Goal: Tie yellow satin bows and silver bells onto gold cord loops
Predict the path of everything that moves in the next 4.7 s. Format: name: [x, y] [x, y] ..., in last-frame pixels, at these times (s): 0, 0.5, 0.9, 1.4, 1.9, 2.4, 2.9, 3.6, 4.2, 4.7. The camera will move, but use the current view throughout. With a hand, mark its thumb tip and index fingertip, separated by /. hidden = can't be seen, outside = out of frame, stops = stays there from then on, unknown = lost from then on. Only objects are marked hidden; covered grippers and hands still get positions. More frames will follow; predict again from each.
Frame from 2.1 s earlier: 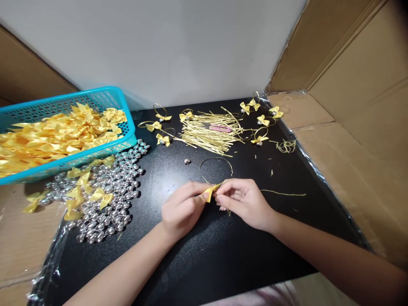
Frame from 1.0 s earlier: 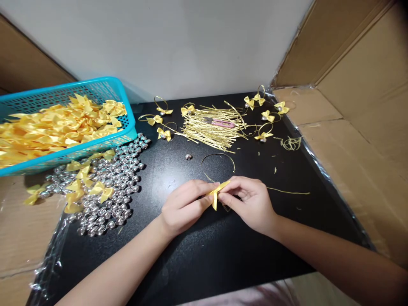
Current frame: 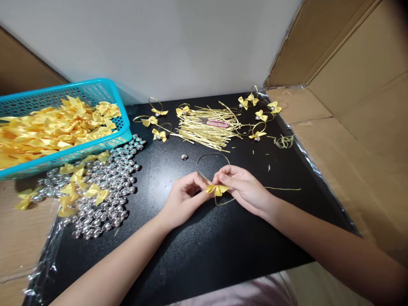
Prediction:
yellow satin bow: [217, 190] [217, 192] [216, 189] [217, 190] [218, 189] [219, 189] [211, 180] [191, 177] stops
small silver bell: [184, 156] [184, 156] [184, 156] [184, 156] [184, 156] [184, 156] [184, 156] [184, 156] [198, 174] [204, 185]
gold cord: [271, 189] [275, 187] [278, 186] [224, 175] [243, 155] [284, 113] [256, 131] [230, 197] [209, 189] [212, 199]
sewing needle: hidden hidden hidden [231, 158] [294, 102] hidden hidden [252, 135] [208, 183] [209, 188]
left hand: [218, 191]/[207, 195] [220, 194]/[208, 198] [219, 192]/[208, 195] [220, 192]/[208, 195] [218, 193]/[207, 195] [214, 191]/[211, 198] [207, 188]/[207, 195] [185, 161]/[192, 154] [193, 167]/[200, 163] [201, 181]/[211, 179]
right hand: [219, 177]/[220, 179] [219, 172]/[220, 175] [217, 176]/[219, 172] [236, 150]/[239, 149] [296, 92]/[309, 92] unknown

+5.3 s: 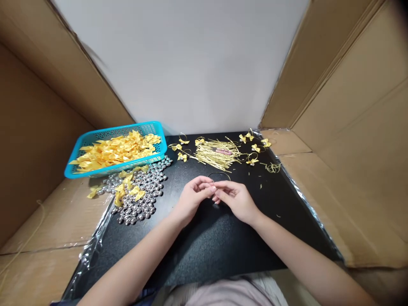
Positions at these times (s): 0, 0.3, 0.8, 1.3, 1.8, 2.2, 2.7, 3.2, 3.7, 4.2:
yellow satin bow: [201, 188] [201, 188] [201, 188] [208, 187] [216, 190] [211, 194] [221, 176] [220, 190] [218, 206] [214, 221]
gold cord: [218, 201] [220, 205] [216, 198] [171, 115] [207, 151] [214, 159] [226, 150] [235, 161] [227, 180] [209, 200]
sewing needle: hidden hidden hidden hidden hidden outside outside [246, 39] [228, 62] [188, 98]
left hand: [217, 188]/[212, 184] [213, 175]/[207, 171] [207, 144]/[203, 143] unknown
right hand: [213, 191]/[209, 187] [208, 180]/[210, 176] [194, 149]/[203, 144] [190, 111]/[195, 105] unknown

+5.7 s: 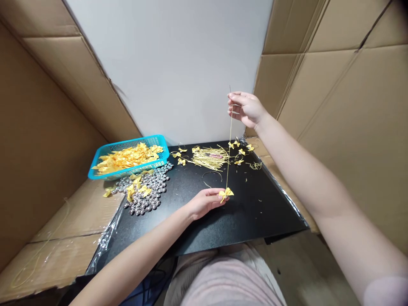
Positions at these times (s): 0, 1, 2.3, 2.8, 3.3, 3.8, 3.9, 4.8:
yellow satin bow: [226, 195] [226, 187] [221, 192] [218, 190] [204, 181] [208, 184] stops
left hand: [226, 198]/[226, 192] [227, 187]/[226, 185] [227, 195]/[228, 192] [220, 189]/[222, 197] [204, 180]/[205, 190] [209, 184]/[211, 192] [209, 184]/[212, 192] [211, 187]/[217, 188]
right hand: [228, 96]/[230, 97] [228, 94]/[232, 96] [227, 95]/[230, 97] [250, 101]/[251, 101] unknown

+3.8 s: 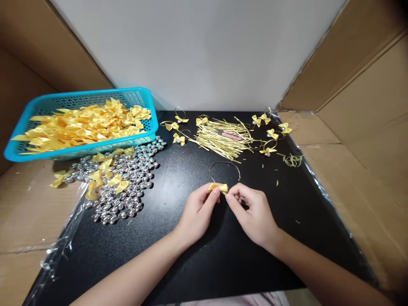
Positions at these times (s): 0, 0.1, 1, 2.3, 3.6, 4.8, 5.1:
left hand: [221, 189]/[224, 201] [222, 190]/[225, 201] [224, 196]/[233, 195] [221, 194]/[225, 180] [220, 195]/[220, 184] [212, 199]/[214, 199] [213, 199]/[215, 201]
right hand: [228, 195]/[229, 206] [229, 196]/[233, 209] [230, 202]/[241, 214] [228, 200]/[235, 213] [225, 198]/[226, 210] [226, 202]/[229, 215] [227, 203]/[230, 216]

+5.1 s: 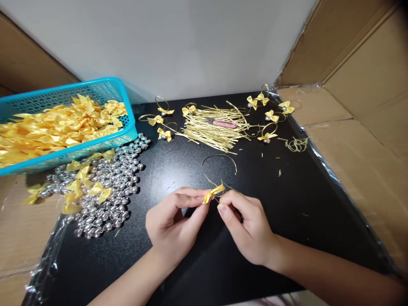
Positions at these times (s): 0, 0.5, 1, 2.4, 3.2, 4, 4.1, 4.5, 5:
gold cord: [228, 188] [230, 188] [230, 187] [231, 187] [231, 188] [236, 191] stops
left hand: [205, 202]/[205, 205] [207, 202]/[206, 207] [207, 202]/[207, 207] [213, 206]/[216, 210] [211, 206]/[214, 212] [209, 206]/[211, 212] [209, 207]/[211, 212] [212, 207]/[214, 213] [212, 206]/[216, 213]
right hand: [220, 205]/[225, 221] [221, 206]/[226, 221] [221, 205]/[225, 221] [224, 204]/[231, 221] [224, 207]/[230, 223] [225, 209]/[231, 227] [225, 209]/[232, 227] [226, 209]/[233, 226] [227, 210]/[236, 229]

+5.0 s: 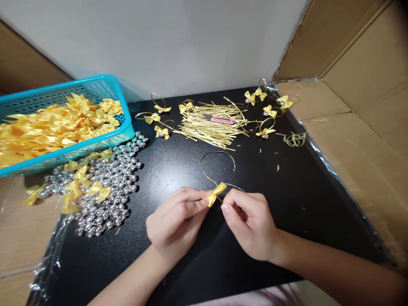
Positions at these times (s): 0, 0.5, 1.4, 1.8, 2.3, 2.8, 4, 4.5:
yellow satin bow: [216, 194] [218, 195] [216, 195] [220, 198] [227, 199] [218, 191] [215, 184] [214, 189]
gold cord: [235, 186] [234, 186] [234, 195] [233, 200] [236, 221] hidden [224, 134] hidden
sewing needle: [220, 200] [221, 200] [217, 188] [215, 183] [223, 169] hidden hidden hidden
left hand: [211, 202]/[214, 209] [215, 206]/[217, 215] [208, 203]/[210, 211] [212, 206]/[213, 216] [218, 204]/[217, 218] [211, 193]/[207, 204] [211, 186]/[206, 190] [217, 194]/[201, 192]
right hand: [225, 206]/[234, 224] [225, 204]/[234, 222] [218, 206]/[219, 215] [226, 183]/[221, 188] [220, 179]/[223, 170] unknown

